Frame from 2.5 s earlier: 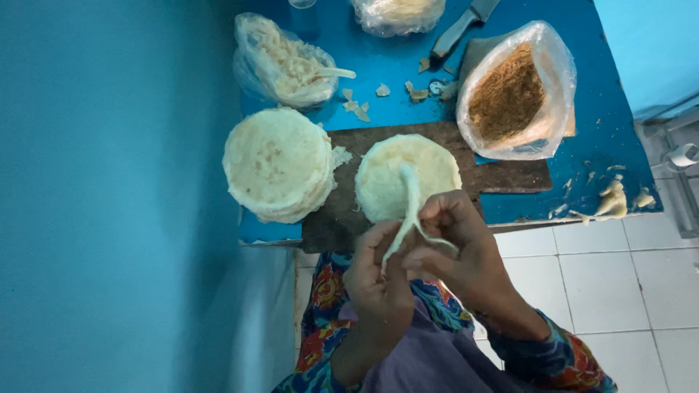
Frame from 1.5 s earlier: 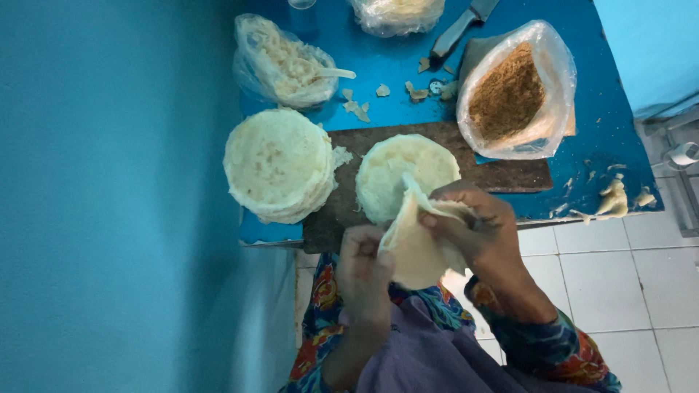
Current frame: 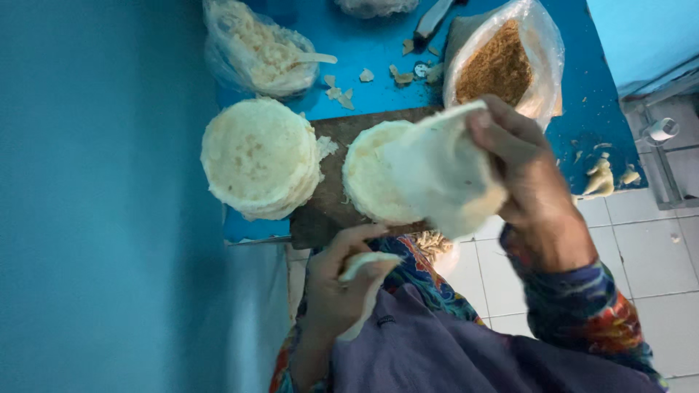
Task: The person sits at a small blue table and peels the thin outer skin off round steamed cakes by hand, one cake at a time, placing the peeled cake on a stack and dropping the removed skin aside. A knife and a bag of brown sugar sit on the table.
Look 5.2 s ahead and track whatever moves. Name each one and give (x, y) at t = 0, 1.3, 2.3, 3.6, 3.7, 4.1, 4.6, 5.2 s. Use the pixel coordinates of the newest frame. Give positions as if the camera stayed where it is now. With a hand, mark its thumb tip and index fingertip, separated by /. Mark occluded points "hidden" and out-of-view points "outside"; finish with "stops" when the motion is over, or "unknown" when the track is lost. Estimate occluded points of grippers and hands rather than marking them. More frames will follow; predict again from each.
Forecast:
bunch of thin pale round wrappers: (367, 282) (374, 239) (379, 246) (413, 242) (417, 249) (396, 210) (382, 184) (384, 191)
thin pale round wrapper: (446, 170) (393, 173) (391, 179) (394, 167) stops
left hand: (380, 261)/(374, 229) (382, 233)/(373, 202) (387, 237)/(382, 216) (377, 228)/(403, 215) (388, 229)/(407, 223) (384, 230)/(396, 205) (406, 225)/(406, 193) (394, 225)/(399, 201)
right hand: (475, 129)/(460, 129) (408, 152)/(396, 129) (369, 145)/(357, 133) (433, 205)/(425, 194) (426, 220)/(416, 205) (412, 217)/(420, 196) (414, 213)/(418, 196) (416, 212)/(417, 206)

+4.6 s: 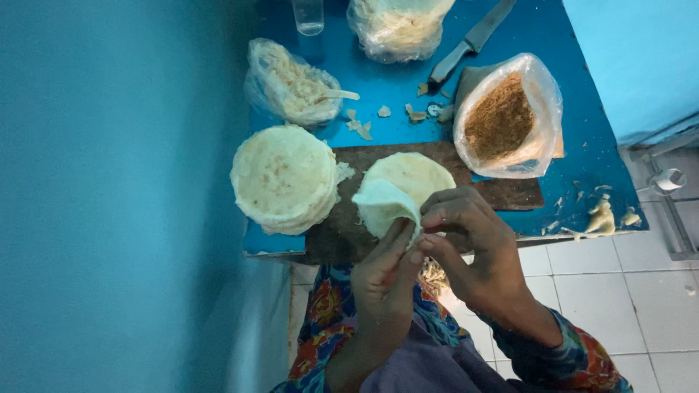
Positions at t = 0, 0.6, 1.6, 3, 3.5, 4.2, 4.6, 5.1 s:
bunch of thin pale round wrappers: (395, 211) (396, 218) (414, 218) (427, 259) (403, 248) (402, 252) (403, 256) (408, 258)
left hand: (416, 251)/(417, 220) (403, 250)/(409, 228) (411, 248)/(404, 231) (407, 266)/(408, 256) (398, 261)/(407, 253) (399, 256)/(381, 243) (394, 262)/(382, 238) (400, 258)/(397, 243)
right hand: (423, 239)/(428, 223) (426, 239)/(426, 233) (426, 254)/(423, 243) (444, 227)/(444, 219) (426, 263)/(436, 230) (428, 245)/(426, 235) (411, 267)/(413, 234) (422, 240)/(423, 229)

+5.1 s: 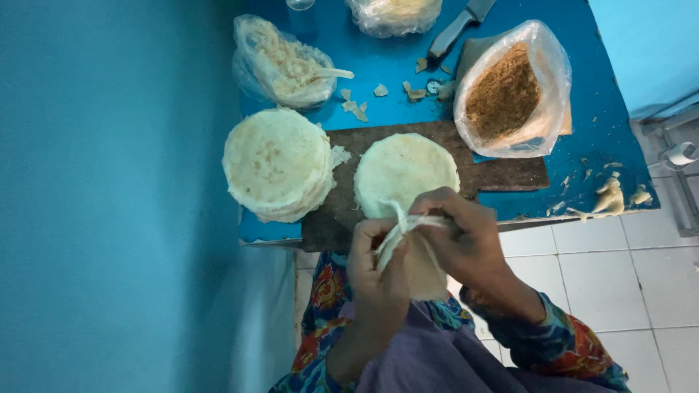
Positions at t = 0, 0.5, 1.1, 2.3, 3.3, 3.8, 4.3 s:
bunch of thin pale round wrappers: (408, 242) (406, 238) (407, 240) (341, 279) (322, 264) (313, 257) (316, 254)
thin pale round wrapper: hidden hidden hidden (484, 194) (404, 150) (426, 194) (415, 191)
left hand: (400, 242)/(397, 227) (386, 238)/(386, 222) (384, 241)/(383, 216) (311, 245)/(316, 233) (366, 201)/(369, 179) (374, 224)/(376, 215) (379, 232)/(383, 213)
right hand: (423, 223)/(423, 212) (407, 229)/(417, 206) (414, 228)/(419, 207) (479, 158)/(472, 146) (417, 120)/(418, 103) (445, 173)/(451, 152) (405, 171)/(396, 159)

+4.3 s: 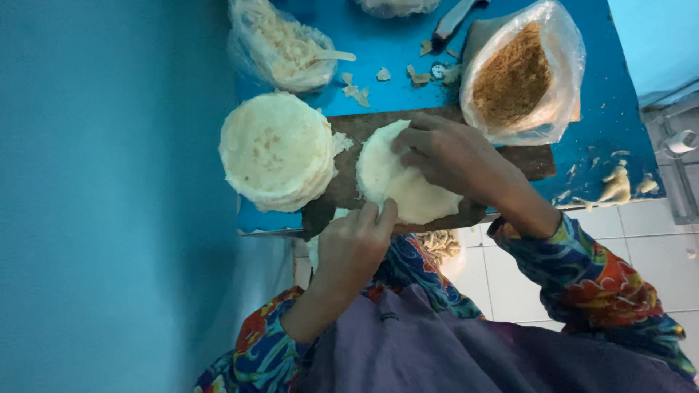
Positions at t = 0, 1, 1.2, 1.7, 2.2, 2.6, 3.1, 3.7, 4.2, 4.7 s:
bunch of thin pale round wrappers: (317, 245) (301, 250) (300, 247) (296, 248) (400, 231) (433, 197) (417, 179) (418, 174) (427, 174) (420, 187)
thin pale round wrapper: (418, 180) (408, 173) (406, 173) (406, 171) (409, 163) stops
left hand: (381, 222)/(386, 203) (371, 213)/(369, 207) (367, 215)/(368, 205) (364, 214)/(365, 203) (385, 192)/(393, 185) (395, 199)/(417, 199) (407, 202)/(417, 169) (418, 203)/(419, 174) (419, 200)/(423, 179) (412, 194)/(413, 171)
right hand: (408, 159)/(399, 146) (440, 182)/(429, 164) (444, 181)/(427, 157) (441, 190)/(429, 161) (424, 222)/(421, 208) (461, 163)/(459, 148) (433, 204)/(435, 185) (445, 204)/(439, 198) (444, 193)/(453, 178) (434, 192)/(436, 172)

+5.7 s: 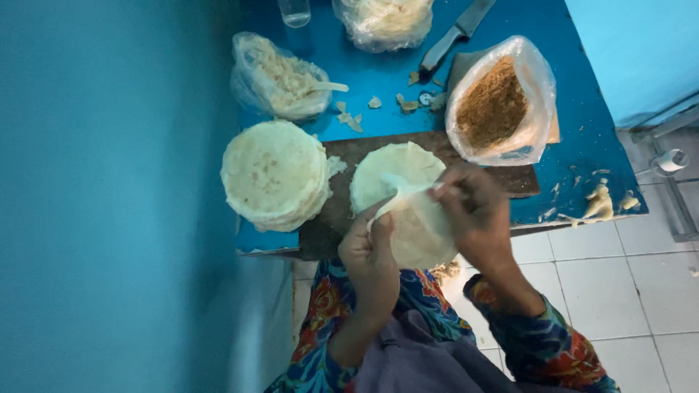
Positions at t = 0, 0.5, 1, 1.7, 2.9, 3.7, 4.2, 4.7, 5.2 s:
bunch of thin pale round wrappers: (413, 223) (416, 218) (416, 219) (399, 230) hidden hidden (383, 245) (420, 195) (417, 193)
thin pale round wrapper: hidden hidden hidden (434, 229) (403, 193) (398, 192) (400, 185) stops
left hand: (388, 215)/(397, 202) (386, 219)/(391, 203) (386, 216)/(399, 208) (355, 218)/(369, 209) (392, 246)/(386, 219) (370, 235)/(363, 236) (341, 214)/(368, 220) (408, 204)/(416, 180) (418, 218)/(416, 181)
right hand: (432, 192)/(437, 187) (434, 194)/(436, 187) (440, 202)/(443, 190) (443, 204)/(445, 199) (430, 178)/(429, 171) (405, 208)/(394, 185) (404, 249)/(392, 213) (455, 195)/(462, 174) (442, 202)/(431, 198)

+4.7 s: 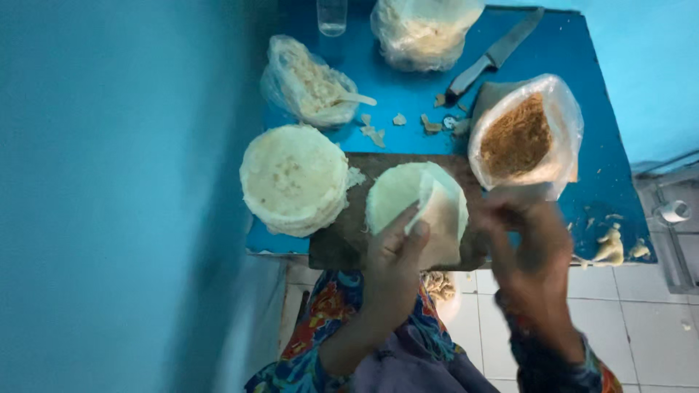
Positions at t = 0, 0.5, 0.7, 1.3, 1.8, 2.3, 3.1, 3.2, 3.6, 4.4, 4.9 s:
bunch of thin pale round wrappers: (437, 218) (434, 216) (436, 217) (436, 214) (432, 223) (417, 223) (424, 223) (425, 223) (438, 237) (432, 252) (433, 261)
left hand: (424, 226)/(433, 202) (434, 241)/(434, 203) (430, 236)/(436, 204) (425, 238)/(430, 238) (421, 234)/(426, 239) (383, 216)/(396, 204) (434, 249)/(432, 242) (433, 249)/(431, 242) (425, 249)/(427, 246) (402, 238)/(412, 234) (413, 236)/(412, 232)
right hand: (473, 223)/(483, 203) (457, 228)/(446, 222) (460, 229)/(447, 223) (445, 245)/(445, 238) (442, 253)/(445, 245) (445, 266)/(452, 229) (438, 268)/(447, 234) (437, 277)/(445, 236) (464, 242)/(459, 237) (431, 254)/(433, 230) (453, 231)/(455, 226)

